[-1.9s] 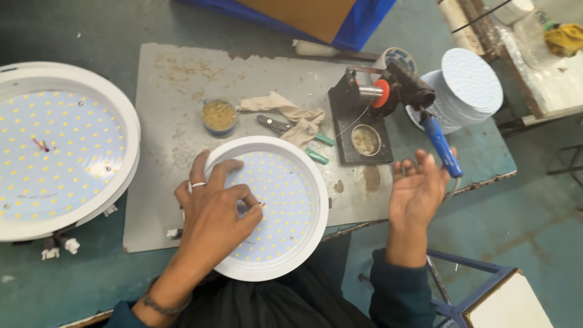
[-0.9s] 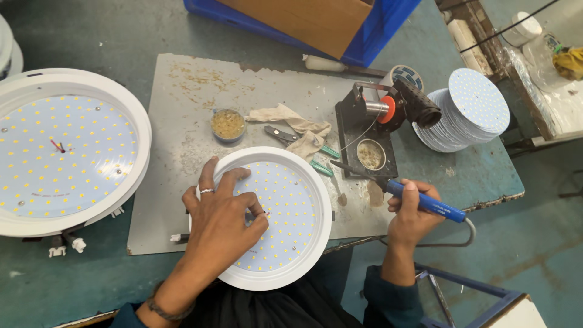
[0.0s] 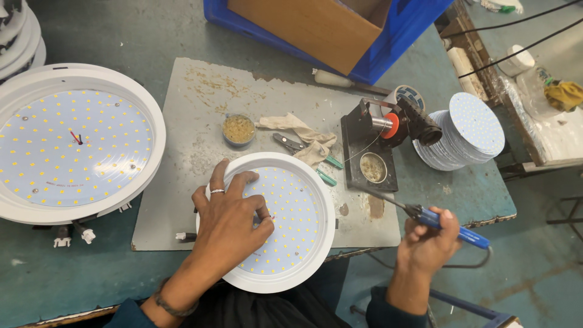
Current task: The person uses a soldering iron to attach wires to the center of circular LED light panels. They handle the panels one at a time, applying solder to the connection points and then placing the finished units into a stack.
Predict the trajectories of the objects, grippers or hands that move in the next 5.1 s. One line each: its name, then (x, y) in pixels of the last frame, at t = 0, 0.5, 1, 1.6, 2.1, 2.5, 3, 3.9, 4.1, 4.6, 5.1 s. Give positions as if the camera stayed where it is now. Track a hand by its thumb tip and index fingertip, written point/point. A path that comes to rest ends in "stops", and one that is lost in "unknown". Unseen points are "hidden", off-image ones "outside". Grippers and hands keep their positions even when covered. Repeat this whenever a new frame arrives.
blue soldering iron: (430, 219) (400, 217) (370, 225) (376, 232) (369, 230) (366, 235) (383, 239) (405, 187) (407, 188) (420, 206) (380, 214)
right hand: (447, 212)/(435, 213) (421, 209)/(409, 212) (384, 215)/(375, 217) (388, 226)/(381, 227) (381, 222)/(375, 221) (375, 229)/(371, 227) (394, 233)/(389, 231) (414, 179)/(408, 180) (420, 181)/(415, 182) (440, 198)/(430, 203) (398, 204)/(391, 208)

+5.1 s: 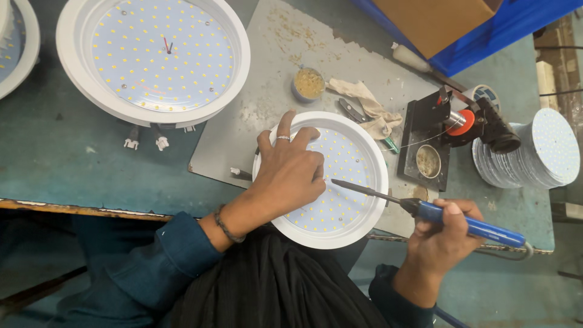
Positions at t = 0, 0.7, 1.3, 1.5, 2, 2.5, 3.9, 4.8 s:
blue soldering iron: (432, 212) (423, 210) (428, 211) (428, 211) (386, 201) (435, 181) (393, 168) (391, 152)
round white LED light panel: (321, 179) (321, 179) (321, 179) (321, 179) (318, 181) (279, 170) (312, 160) (314, 162)
left hand: (315, 182)/(312, 180) (314, 182)/(311, 181) (314, 182)/(311, 181) (314, 182)/(311, 181) (269, 218)/(273, 184) (325, 235)/(331, 226) (301, 155)/(300, 148) (308, 170)/(309, 167)
right hand: (455, 207)/(445, 209) (440, 205)/(430, 206) (450, 207)/(439, 209) (453, 210)/(441, 210) (384, 229)/(397, 205) (433, 203)/(444, 183) (352, 185)/(390, 160) (354, 182)/(390, 154)

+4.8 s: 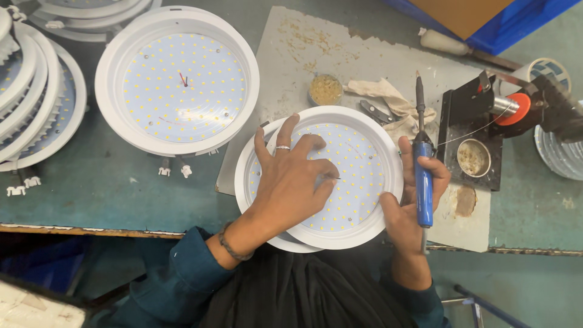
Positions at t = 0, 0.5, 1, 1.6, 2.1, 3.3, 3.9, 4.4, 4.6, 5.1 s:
blue soldering iron: (423, 159) (421, 161) (424, 166) (479, 214) (435, 218) (432, 215) (433, 215) (527, 244) outside (579, 204)
round white LED light panel: (335, 177) (338, 177) (338, 178) (331, 178) (326, 179) (325, 178) (325, 178) (324, 181) (324, 179) (333, 186)
left hand: (330, 184)/(332, 180) (331, 183)/(330, 180) (325, 182)/(328, 182) (321, 182)/(323, 184) (316, 182)/(318, 185) (317, 181)/(318, 182) (316, 180)/(318, 182) (318, 183)/(319, 184) (320, 182)/(320, 181) (309, 133)/(303, 126)
right hand: (384, 193)/(421, 162) (386, 195)/(419, 164) (387, 197)/(421, 168) (498, 241)/(492, 208) (454, 221)/(437, 213) (449, 215)/(433, 209) (451, 216)/(434, 209) (549, 243)/(526, 236) outside (563, 200)/(579, 191)

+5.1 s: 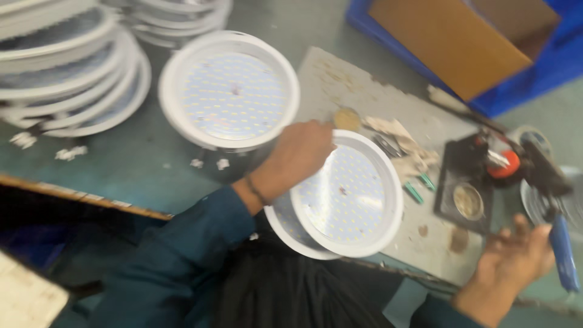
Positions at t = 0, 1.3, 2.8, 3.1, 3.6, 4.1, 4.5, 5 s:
round white LED light panel: (346, 192) (345, 61) stops
round white LED light panel: (288, 223) (319, 194) (318, 199) (313, 194) stops
left hand: (329, 144)/(324, 138) (326, 176)/(333, 162) (319, 192)/(318, 191) (312, 205)/(318, 200) (311, 210)/(319, 191) (311, 198)/(304, 192) (308, 190)/(311, 189) (313, 199)/(311, 196)
right hand: (546, 233)/(559, 227) (366, 227)/(387, 201) (331, 262)/(345, 238) (308, 258)/(327, 244) (298, 258)/(316, 244) (297, 254)/(315, 242) stops

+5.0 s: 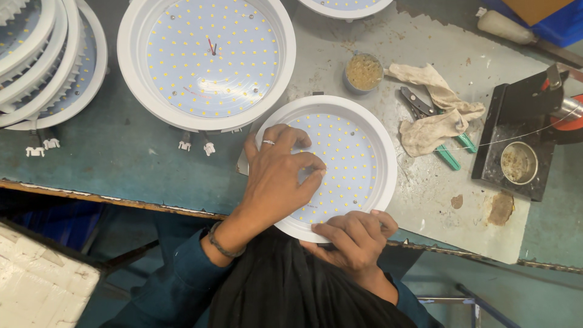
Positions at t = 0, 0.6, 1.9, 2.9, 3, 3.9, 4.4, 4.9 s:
blue soldering iron: hidden hidden hidden hidden hidden outside (515, 254) (516, 249)
right hand: (300, 236)/(320, 228) (300, 237)/(319, 228) (367, 223)/(378, 219) (544, 231)/(558, 221) outside/(580, 226) outside (519, 243)/(512, 236) (524, 244)/(518, 238)

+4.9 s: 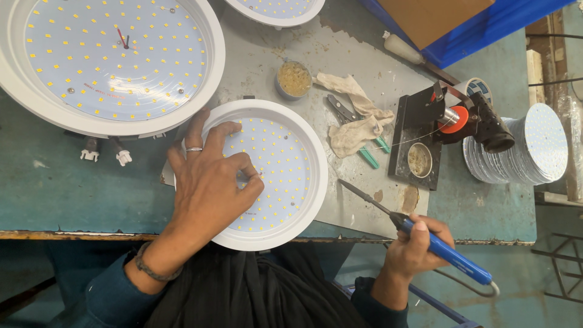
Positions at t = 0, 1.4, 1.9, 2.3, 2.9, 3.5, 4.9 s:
blue soldering iron: (419, 232) (377, 198) (360, 195) (368, 197) (369, 197) (378, 199) (365, 175)
round white LED light panel: (254, 175) (254, 175) (254, 175) (254, 175) (254, 175) (254, 175) (285, 188)
left hand: (256, 182)/(248, 181) (253, 180)/(245, 182) (251, 180)/(243, 183) (252, 180)/(244, 183) (252, 179)/(244, 182) (252, 179)/(245, 174) (270, 195)/(275, 191)
right hand: (424, 227)/(419, 223) (380, 191)/(376, 189) (357, 184)/(353, 180) (365, 187)/(361, 185) (365, 189)/(361, 185) (381, 194)/(375, 188) (332, 205)/(355, 181)

